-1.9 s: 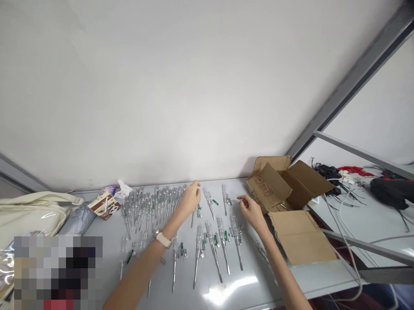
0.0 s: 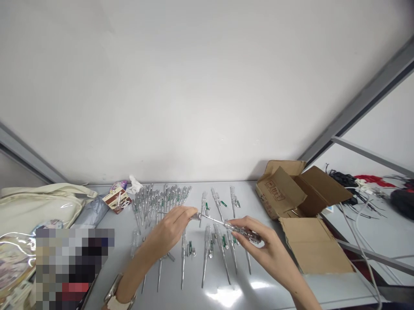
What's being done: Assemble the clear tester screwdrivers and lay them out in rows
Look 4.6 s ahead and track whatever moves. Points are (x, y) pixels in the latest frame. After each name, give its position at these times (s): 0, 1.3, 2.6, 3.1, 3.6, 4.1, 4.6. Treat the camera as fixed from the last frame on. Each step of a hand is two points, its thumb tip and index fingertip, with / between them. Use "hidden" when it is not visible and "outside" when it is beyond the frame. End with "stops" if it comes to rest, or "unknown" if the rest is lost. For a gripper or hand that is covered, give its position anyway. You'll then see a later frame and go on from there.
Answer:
large clear tester screwdriver: (235, 229) (224, 244) (216, 238) (215, 221) (200, 246) (237, 209) (258, 206)
clear tester screwdriver: (194, 215) (192, 238) (182, 232) (180, 207) (175, 204) (175, 207) (183, 210)
left hand: (186, 219)/(198, 212) (189, 239)/(197, 235) (186, 237)/(192, 228) (187, 207)/(187, 204) (181, 204)/(180, 205) (182, 207)/(180, 206) (190, 211)/(189, 209)
right hand: (235, 232)/(228, 225) (222, 243)/(222, 262) (212, 235)/(212, 252) (211, 220)/(212, 229) (204, 253)/(200, 253) (227, 212)/(227, 214) (253, 207)/(255, 207)

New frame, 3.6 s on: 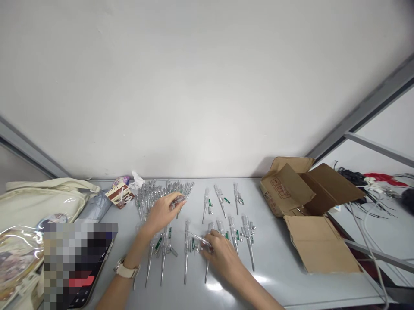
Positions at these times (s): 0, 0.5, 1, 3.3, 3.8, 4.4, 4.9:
large clear tester screwdriver: (203, 242) (241, 206) (262, 203) (275, 247) stops
clear tester screwdriver: (178, 201) (178, 204) (186, 206) (210, 205) (204, 208) (207, 213) (207, 213)
left hand: (184, 201)/(183, 201) (185, 203)/(183, 203) (193, 207)/(192, 205) (212, 215)/(223, 215) (193, 212)/(208, 208) (201, 216)/(213, 213) (202, 216)/(212, 213)
right hand: (207, 250)/(203, 249) (230, 209)/(230, 211) (256, 204)/(259, 204) unknown

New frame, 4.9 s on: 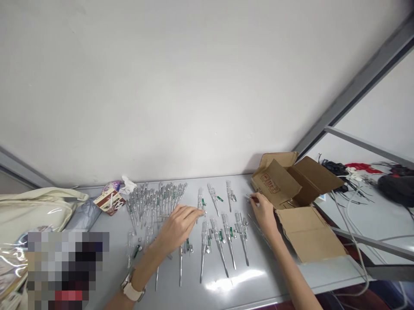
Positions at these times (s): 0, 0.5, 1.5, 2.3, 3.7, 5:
large clear tester screwdriver: (263, 238) (263, 238) (263, 238) (263, 238) (263, 238) (232, 230)
clear tester screwdriver: (200, 213) (200, 213) (199, 213) (236, 189) (244, 199) (244, 199)
small green tester insert: hidden hidden (206, 216) (263, 209) (247, 197) (247, 197)
left hand: (194, 217)/(205, 213) (194, 217)/(205, 213) (196, 216)/(203, 210) (239, 181)/(237, 175) (201, 180)/(203, 181) (171, 210)/(181, 205)
right hand: (252, 200)/(250, 200) (256, 202)/(254, 202) (208, 213)/(208, 221) (263, 208)/(264, 214) (256, 206)/(253, 205) (238, 236)/(230, 230)

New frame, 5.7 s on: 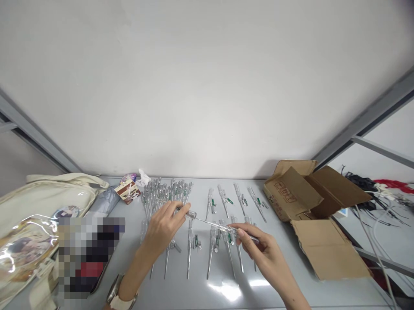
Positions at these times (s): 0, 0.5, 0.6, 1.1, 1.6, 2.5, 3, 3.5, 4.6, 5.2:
large clear tester screwdriver: (228, 229) (228, 229) (228, 229) (228, 229) (227, 230) (226, 243) (222, 243) (221, 242) (220, 248) (216, 238)
clear tester screwdriver: (185, 212) (184, 213) (185, 213) (184, 213) (185, 215) (186, 233) (184, 230) (184, 228) (184, 235) (180, 229)
left hand: (179, 211)/(188, 207) (179, 212)/(188, 207) (179, 212)/(188, 207) (179, 213)/(188, 208) (176, 216)/(190, 208) (190, 241)/(190, 231) (191, 234)/(187, 232) (192, 233)/(190, 229) (191, 243)/(189, 234) (189, 232)/(183, 236)
right hand: (236, 229)/(227, 226) (235, 226)/(226, 229) (235, 226)/(226, 230) (233, 224)/(233, 243) (231, 228)/(224, 232) (222, 244)/(219, 250) (219, 241)/(214, 247) (219, 235)/(214, 258) (218, 242)/(216, 263) (217, 244)/(212, 242)

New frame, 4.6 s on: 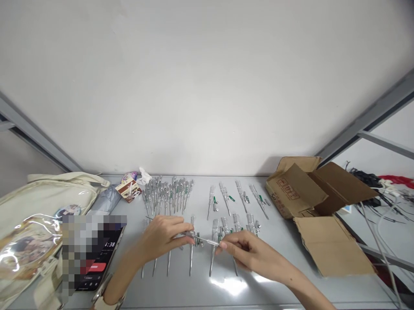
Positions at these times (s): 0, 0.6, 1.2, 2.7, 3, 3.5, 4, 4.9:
large clear tester screwdriver: (223, 246) (218, 236) (221, 230) (290, 243) (288, 241) (293, 247) stops
clear tester screwdriver: (186, 233) (182, 227) (185, 222) (198, 195) (196, 196) (200, 208) (198, 200) (193, 184)
left hand: (193, 241)/(191, 232) (190, 231)/(184, 234) (194, 223)/(196, 223) (203, 195)/(204, 198) (201, 196)/(201, 198) (207, 208)/(207, 208) (201, 201)/(199, 203) (194, 191)/(197, 196)
right hand: (220, 240)/(218, 261) (219, 242)/(214, 239) (219, 230)/(218, 232) (288, 248)/(289, 241) (282, 238)/(283, 232) (209, 201)/(208, 213) (209, 196)/(210, 204) (214, 193)/(216, 197)

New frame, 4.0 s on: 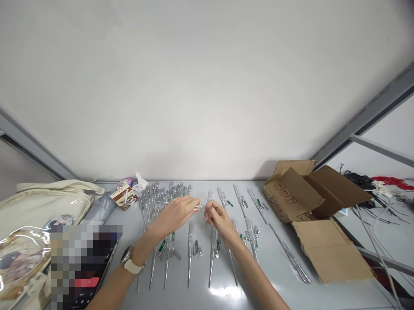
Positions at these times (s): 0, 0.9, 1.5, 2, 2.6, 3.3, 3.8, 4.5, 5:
large clear tester screwdriver: (290, 255) (290, 255) (290, 255) (290, 255) (290, 255) (290, 255) (293, 256) (260, 230) (217, 225)
clear tester screwdriver: (196, 208) (191, 191) (198, 202) (197, 196) (196, 198) stops
clear tester screwdriver: hidden hidden hidden hidden hidden (188, 191) (184, 190) (190, 202) (180, 211)
left hand: (199, 209)/(197, 210) (192, 197)/(195, 202) (202, 187)/(199, 190) (198, 191)/(196, 191) (198, 195)/(196, 193) (189, 193)/(188, 192) (193, 194)/(190, 194) (188, 207)/(192, 205) (175, 213)/(182, 210)
right hand: (207, 202)/(208, 211) (212, 199)/(214, 203) (209, 200)/(207, 201) (206, 204)/(207, 201) (207, 202)/(204, 203) (255, 219)/(251, 218) (292, 262)/(294, 259) (263, 236)/(255, 225) (222, 231)/(213, 222)

